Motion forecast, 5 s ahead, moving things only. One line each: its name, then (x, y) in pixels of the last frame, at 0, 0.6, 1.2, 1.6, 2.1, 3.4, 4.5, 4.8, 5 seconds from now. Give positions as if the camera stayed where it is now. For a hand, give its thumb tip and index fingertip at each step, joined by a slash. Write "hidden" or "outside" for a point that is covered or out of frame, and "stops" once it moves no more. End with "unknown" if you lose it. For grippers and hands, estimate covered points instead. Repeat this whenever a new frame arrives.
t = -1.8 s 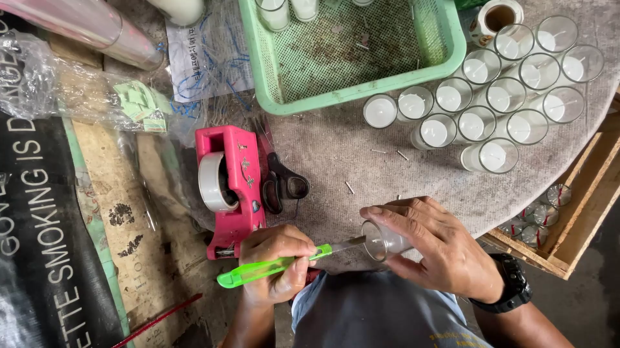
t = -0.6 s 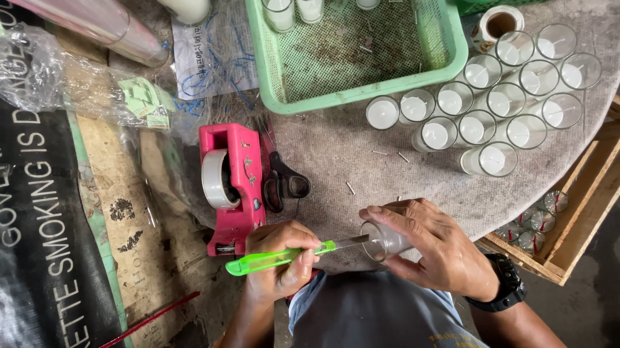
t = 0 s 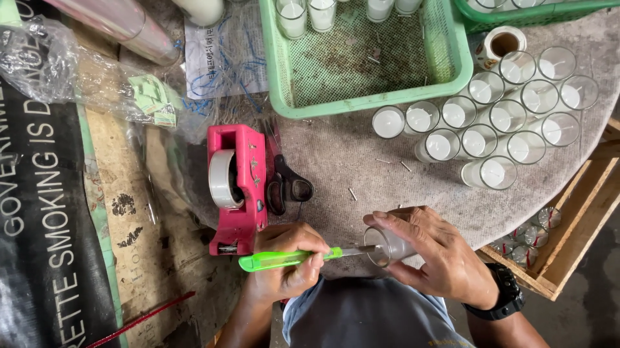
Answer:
green utility knife: (294, 258) (287, 255) (269, 267) (247, 270) (262, 270) (307, 254) (284, 286) (290, 289) (297, 286)
small white candle in glass: (389, 245) (385, 246) (388, 251) (407, 248) (395, 241) (363, 254) (388, 258) stops
left hand: (321, 253)/(324, 253) (310, 252)/(320, 247) (297, 266)/(306, 262) (261, 278)/(279, 266) (287, 267)/(298, 261) (329, 249)/(332, 241) (311, 277)/(317, 263) (312, 287)/(322, 272) (323, 286)/(326, 269)
right hand: (380, 263)/(381, 219) (380, 265)/(373, 222) (384, 275)/(378, 226) (425, 271)/(398, 218) (405, 266)/(397, 222) (382, 279)/(367, 226) (381, 268)/(380, 237) (384, 277)/(382, 234) (385, 277)/(383, 234)

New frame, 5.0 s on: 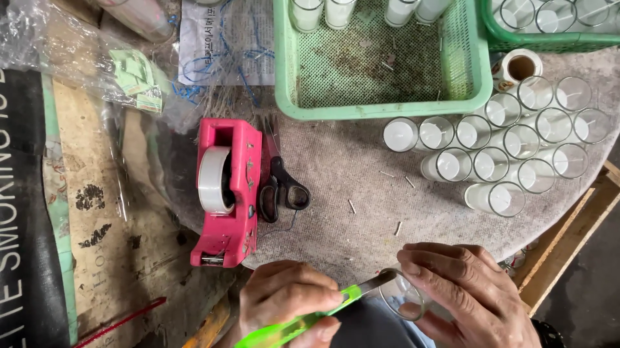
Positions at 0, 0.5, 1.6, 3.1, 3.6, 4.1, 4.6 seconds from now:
green utility knife: (304, 319) (296, 318) (284, 312) (316, 269) (295, 264) (331, 269) (327, 257)
small white candle in glass: (407, 293) (409, 287) (409, 291) (486, 270) (416, 254) (451, 207) (453, 193)
left hand: (337, 322)/(339, 299) (327, 322)/(333, 297) (322, 319)/(325, 296) (315, 261)/(321, 263) (281, 279)/(293, 259) (332, 269)/(340, 259) (321, 259)/(335, 255)
right hand: (398, 308)/(403, 261) (404, 312)/(404, 253) (393, 297)/(404, 254) (555, 259)/(517, 240) (473, 246)/(455, 244) (463, 211)/(474, 212) (448, 79)/(466, 42)

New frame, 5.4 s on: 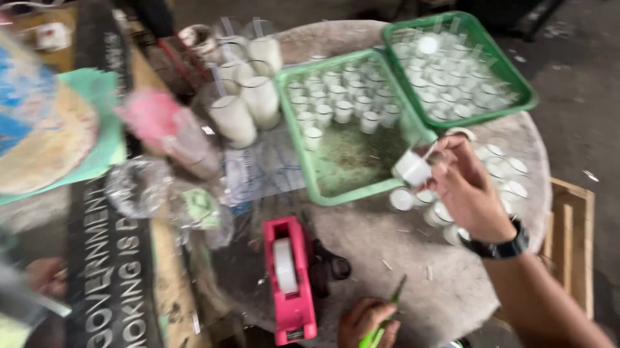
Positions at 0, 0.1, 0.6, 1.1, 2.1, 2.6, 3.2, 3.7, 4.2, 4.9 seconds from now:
green utility knife: (379, 326) (377, 323) (407, 318) (397, 307) (377, 301) (390, 309) (397, 307) (381, 305) (395, 308) (383, 300)
small white candle in glass: (415, 167) (447, 204) (441, 271) (444, 296) (446, 297) (447, 299) (445, 295) (442, 286) (440, 276) (441, 275)
left hand: (395, 318)/(395, 307) (392, 318)/(391, 302) (423, 314)/(424, 310) (408, 304)/(408, 299) (384, 298)/(386, 290) (399, 306)/(400, 300) (412, 305)/(415, 299) (389, 302)/(390, 293) (408, 305)/(405, 297) (392, 297)/(393, 291)
right hand: (438, 164)/(437, 150) (481, 203)/(443, 166) (465, 245)/(425, 250) (467, 264)/(428, 270) (466, 261)/(425, 275) (468, 262)/(424, 279) (467, 258)/(424, 270) (477, 266)/(429, 256) (466, 283)/(440, 250) (460, 281)/(441, 249)

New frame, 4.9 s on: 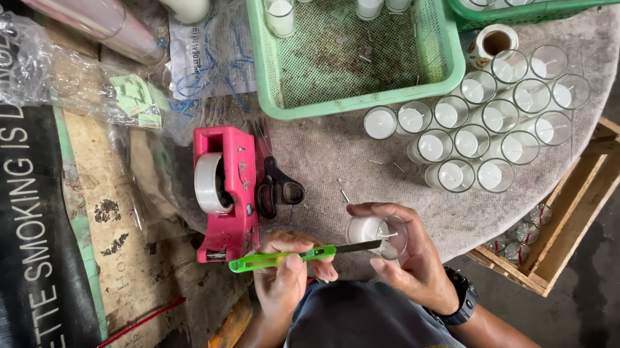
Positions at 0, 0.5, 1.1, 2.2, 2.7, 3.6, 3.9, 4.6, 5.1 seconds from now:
green utility knife: (286, 258) (286, 260) (281, 256) (279, 268) (280, 269) (273, 272) (272, 271) (295, 281) (303, 267)
small white candle in glass: (376, 235) (386, 232) (392, 239) (397, 236) (394, 235) (389, 234) (389, 234) (394, 224) (384, 224)
left hand: (294, 258)/(305, 247) (298, 260)/(309, 250) (295, 255)/(306, 248) (302, 262)/(309, 257) (305, 262)/(311, 258) (296, 265)/(303, 259) (295, 264)/(302, 259) (319, 282)/(330, 272) (300, 282)/(308, 261)
right hand: (375, 261)/(374, 212) (377, 254)/(382, 205) (381, 255)/(386, 210) (376, 242)/(370, 214) (378, 240)/(366, 215) (383, 236)/(359, 217) (379, 237)/(358, 218) (380, 232)/(370, 206) (376, 233)/(366, 205)

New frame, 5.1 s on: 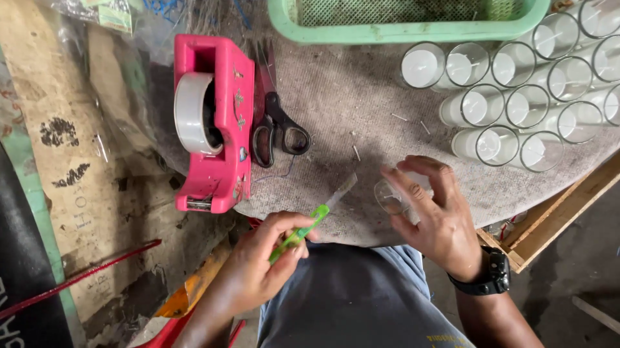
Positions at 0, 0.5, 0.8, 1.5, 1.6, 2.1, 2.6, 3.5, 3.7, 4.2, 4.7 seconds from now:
green utility knife: (302, 232) (313, 232) (323, 242) (323, 237) (325, 238) (324, 248) (321, 242) (322, 248) (320, 244) (320, 246) (319, 238)
small white candle in glass: (401, 193) (385, 202) (386, 217) (387, 217) (386, 216) (385, 216) (384, 214) (380, 213) stops
left hand: (297, 248)/(308, 225) (308, 247)/(316, 224) (314, 264)/(333, 236) (314, 258)/(333, 229) (314, 263)/(334, 231) (318, 269)/(335, 238) (315, 264)/(330, 232) (315, 272)/(332, 238) (315, 267)/(330, 235) (316, 266)/(331, 236) (317, 260)/(328, 229)
right hand: (388, 201)/(386, 168) (374, 206)/(382, 185) (380, 214)/(378, 195) (384, 212)/(377, 196) (384, 212)/(378, 195) (381, 210)/(375, 193) stops

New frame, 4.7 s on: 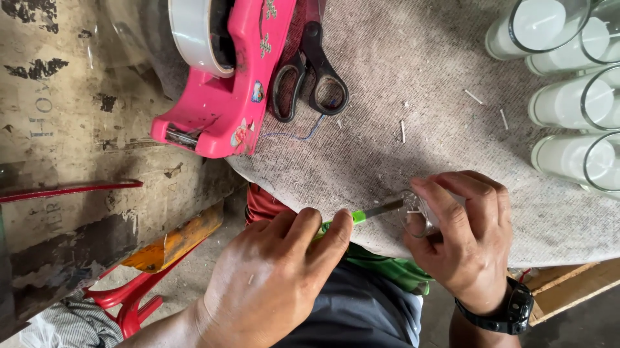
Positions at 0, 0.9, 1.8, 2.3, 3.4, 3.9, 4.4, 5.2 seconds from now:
green utility knife: (329, 226) (320, 220) (325, 227) (322, 227) (333, 223) (331, 221) (335, 235) (356, 235)
small white candle in glass: (418, 212) (410, 217) (408, 217) (408, 215) (414, 219) (419, 218) (413, 223) (409, 220)
left hand: (319, 254)/(345, 217) (319, 238)/(331, 214) (323, 245)/(339, 219) (318, 244)/(330, 232) (334, 246)/(346, 219) (329, 243)/(340, 213) (339, 256)/(339, 238) (339, 255)/(339, 239)
right hand: (417, 209)/(419, 179) (399, 215)/(413, 188) (403, 215)/(412, 188) (404, 214)/(413, 186) (402, 219)/(415, 190) (403, 232)/(419, 188) (399, 234)/(419, 192) (400, 228)/(414, 188)

